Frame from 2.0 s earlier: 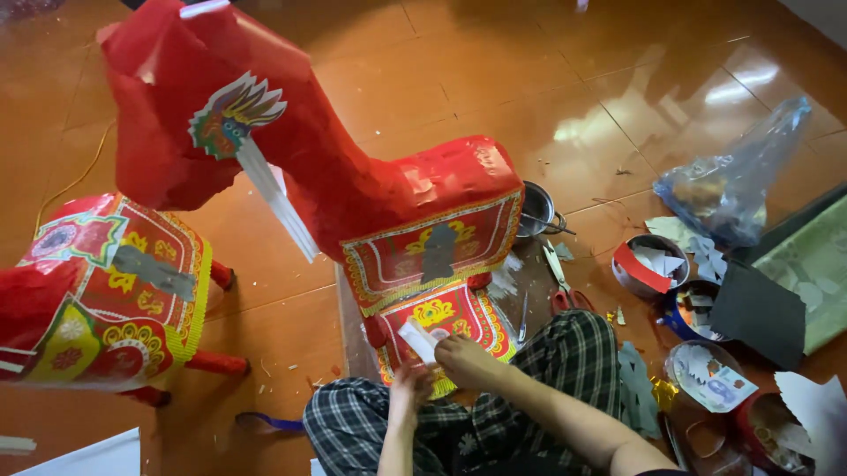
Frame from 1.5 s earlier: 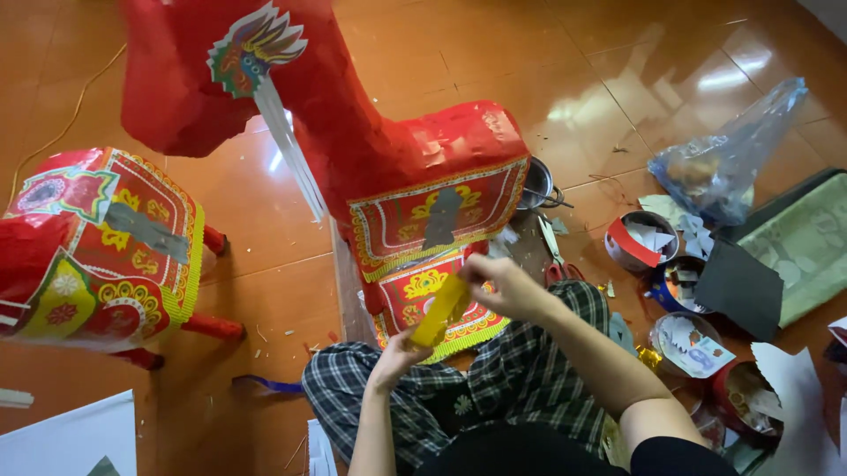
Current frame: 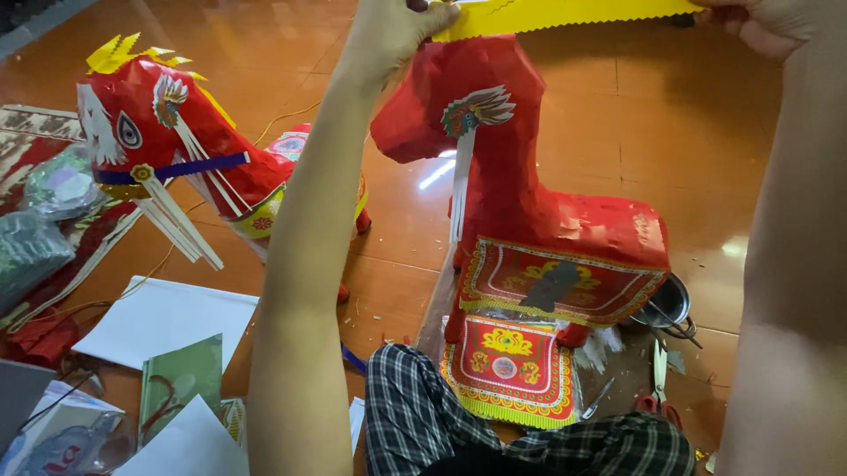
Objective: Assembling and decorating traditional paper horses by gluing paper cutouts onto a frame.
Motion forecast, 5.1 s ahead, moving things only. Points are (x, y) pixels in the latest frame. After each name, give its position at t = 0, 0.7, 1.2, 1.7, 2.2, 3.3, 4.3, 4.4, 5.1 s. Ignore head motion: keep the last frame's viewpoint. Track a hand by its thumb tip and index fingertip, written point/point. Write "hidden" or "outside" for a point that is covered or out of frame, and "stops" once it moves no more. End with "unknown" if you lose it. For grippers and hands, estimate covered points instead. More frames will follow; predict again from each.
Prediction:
red paper horse, partly decorated: (513, 212) (513, 212) (513, 212) (513, 212) (516, 204) (499, 200) (499, 194) (495, 193) (563, 214)
yellow serrated paper mane: (562, 13) (567, 33) (567, 54) (556, 68) (538, 79) (528, 75) (504, 64) (499, 60) hidden
left hand: (453, 12)/(444, 3) (462, 35)/(462, 30) (465, 43)/(464, 42) (466, 36)/(463, 18) (457, 35)/(449, 21) (483, 51)/(481, 42) unknown

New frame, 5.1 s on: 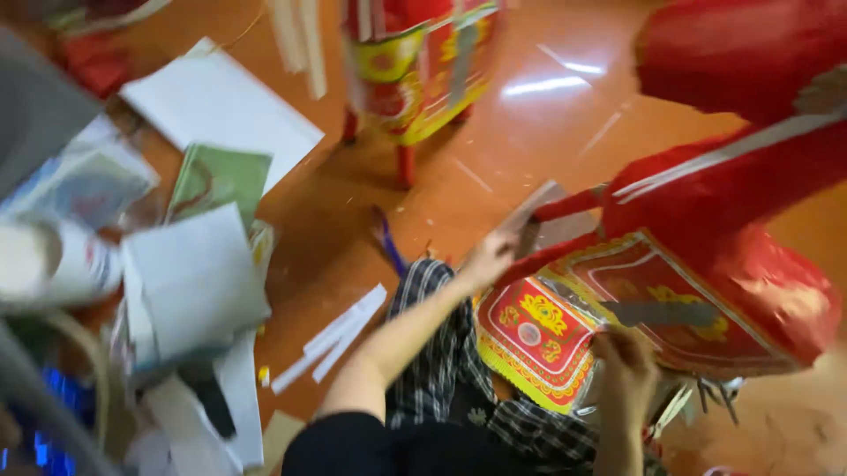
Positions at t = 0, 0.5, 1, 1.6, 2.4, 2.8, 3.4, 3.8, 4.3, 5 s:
red paper horse, partly decorated: (715, 225) (746, 228) (754, 203) (634, 212) (650, 246) (655, 243) (656, 218) stops
thin glue brush: (804, 380) (804, 380) (804, 380) (804, 380) (804, 380) (804, 380) (719, 352) (697, 340) (660, 337) outside
left hand: (515, 253)/(517, 234) (545, 299)/(550, 290) (551, 323)/(559, 306) (510, 269)/(485, 226) (512, 277)/(513, 261) (509, 284)/(512, 263) (461, 278)/(465, 273) (466, 272)/(467, 270) (479, 273)/(477, 252) (513, 263)/(505, 241)
right hand: (605, 338)/(608, 328) (577, 236)/(615, 228) (612, 209)/(621, 216) (653, 316)/(658, 294) (718, 317)/(759, 307) (705, 322)/(753, 304) (674, 362)/(691, 359) (688, 364)/(684, 359) (646, 366)/(643, 354) (800, 354)/(811, 339)

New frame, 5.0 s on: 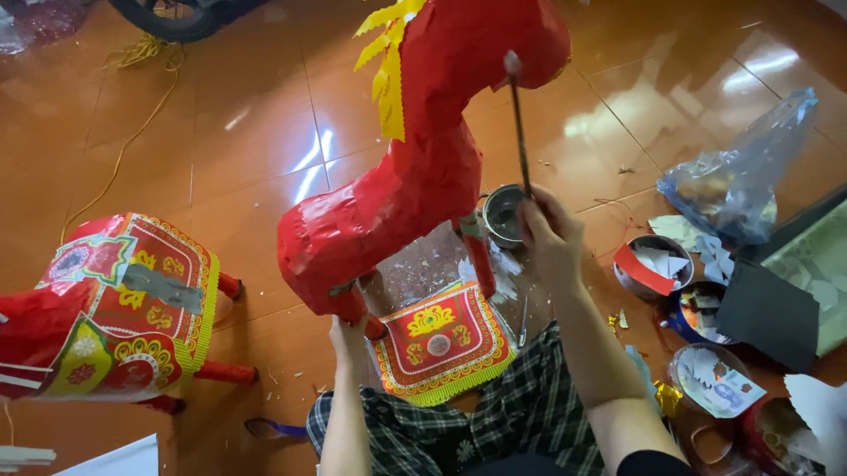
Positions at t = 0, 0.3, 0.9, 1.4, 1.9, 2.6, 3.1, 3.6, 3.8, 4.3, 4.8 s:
red paper horse, partly decorated: (404, 192) (401, 190) (402, 190) (402, 190) (402, 190) (447, 188) (456, 186) (445, 185) (435, 189) (430, 194) (415, 193)
thin glue brush: (519, 132) (504, 113) (560, 133) (518, 197) (508, 232) (467, 257) (309, 314) (467, 249) (369, 296) (442, 262) (466, 234)
left hand: (368, 311)/(346, 304) (363, 310)/(345, 304) (350, 336)/(320, 320) (355, 369)/(348, 366) (356, 365)/(352, 364) (381, 318)/(346, 300) (374, 311)/(348, 301) stops
right hand: (531, 205)/(525, 190) (516, 192)/(508, 174) (543, 199)/(536, 184) (525, 212)/(529, 214) (527, 260)/(526, 250) (503, 286)/(506, 279) (373, 325)/(368, 321) (496, 276)/(490, 273) (409, 312)/(407, 302) (465, 291)/(459, 284) (490, 258)/(493, 252)

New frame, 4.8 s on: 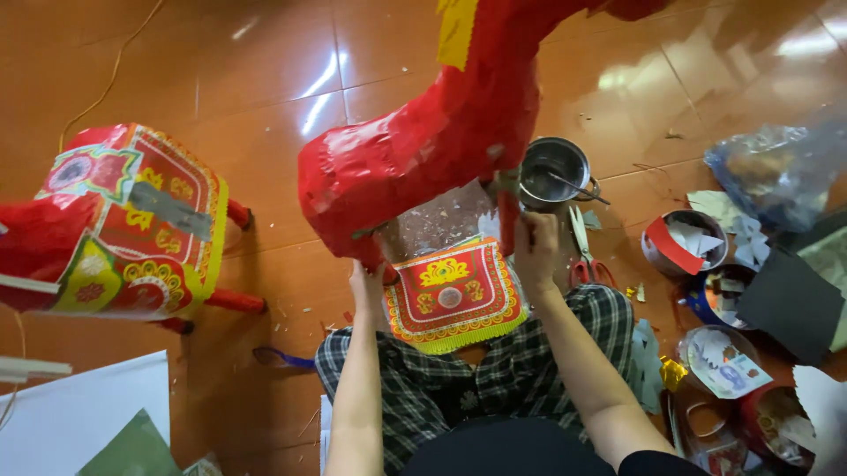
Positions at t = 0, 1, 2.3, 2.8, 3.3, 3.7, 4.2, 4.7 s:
red paper horse, partly decorated: (443, 145) (387, 190) stops
thin glue brush: (511, 192) (551, 189) (478, 265) (598, 229) (578, 196) (552, 206) (539, 216) (539, 216)
left hand: (384, 263)/(367, 255) (445, 301)/(426, 273) (439, 329)/(419, 283) (333, 333)/(330, 330) (284, 430)/(281, 433) (301, 441)/(304, 435) (311, 438)/(306, 437) (310, 437)/(301, 425)
right hand: (519, 221)/(523, 216) (580, 207)/(570, 202) (505, 272)/(504, 269) (592, 230)/(586, 228) (587, 206)/(579, 190) (569, 212)/(567, 208) (553, 252)/(548, 246) (559, 278)/(556, 274)

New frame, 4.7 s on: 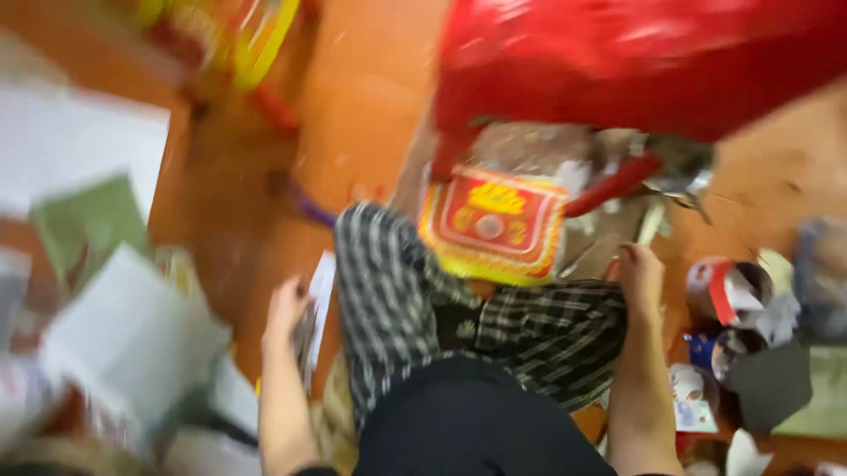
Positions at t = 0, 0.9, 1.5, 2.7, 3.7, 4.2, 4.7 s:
red paper horse, partly decorated: (622, 59) (622, 59) (622, 59) (635, 88) (582, 75) stops
white paper strips: (319, 304) (485, 239) (693, 181) (812, 43) (691, 54) stops
small light-blue printed card: (693, 413) (693, 413) (693, 413) (693, 413) (714, 400) (699, 399) (710, 404)
left hand: (313, 298)/(306, 284) (501, 228)/(509, 218) (788, 146)/(832, 127) outside (489, 277)/(492, 252) (477, 278)/(479, 256) (481, 280)/(482, 260)
right hand: (619, 251)/(616, 246) (537, 237)/(542, 220) (796, 134)/(819, 126) outside (694, 391)/(690, 392) (689, 369)/(686, 366) (676, 365)/(691, 367)

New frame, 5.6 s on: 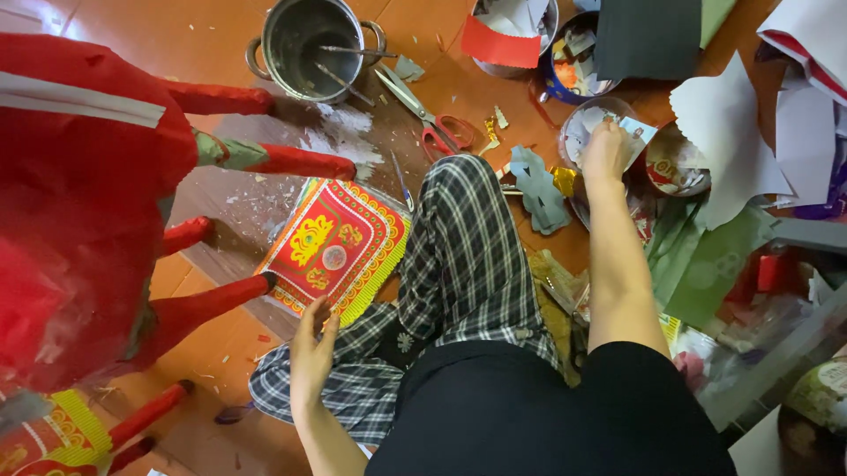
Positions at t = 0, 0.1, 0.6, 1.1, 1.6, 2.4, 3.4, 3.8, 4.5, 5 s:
red paper horse, partly decorated: (86, 198) (86, 198) (86, 198) (86, 198) (86, 198) (86, 198) (86, 198) (86, 198) (58, 175) (86, 156)
colourful feather-shaped paper cutout: hidden hidden (589, 138) (433, 209) (394, 234) (347, 158) (303, 110) (247, 176) outside outside
small light-blue printed card: (635, 136) (635, 141) (628, 138) (619, 169) (584, 137) (579, 201) (579, 201) (579, 201) hidden hidden
left hand: (335, 319)/(326, 299) (337, 317)/(328, 297) (341, 318)/(329, 296) (424, 238)/(392, 202) (382, 233)/(380, 227) (363, 274)/(360, 267) (326, 230)/(324, 217) (252, 199)/(251, 190) outside outside
right hand: (602, 127)/(595, 131) (595, 137)/(595, 140) (585, 133)/(587, 138) (451, 207)/(456, 210) (590, 119)/(595, 122) (363, 149)/(359, 146) (324, 110)/(322, 107) (293, 219)/(264, 195) outside outside

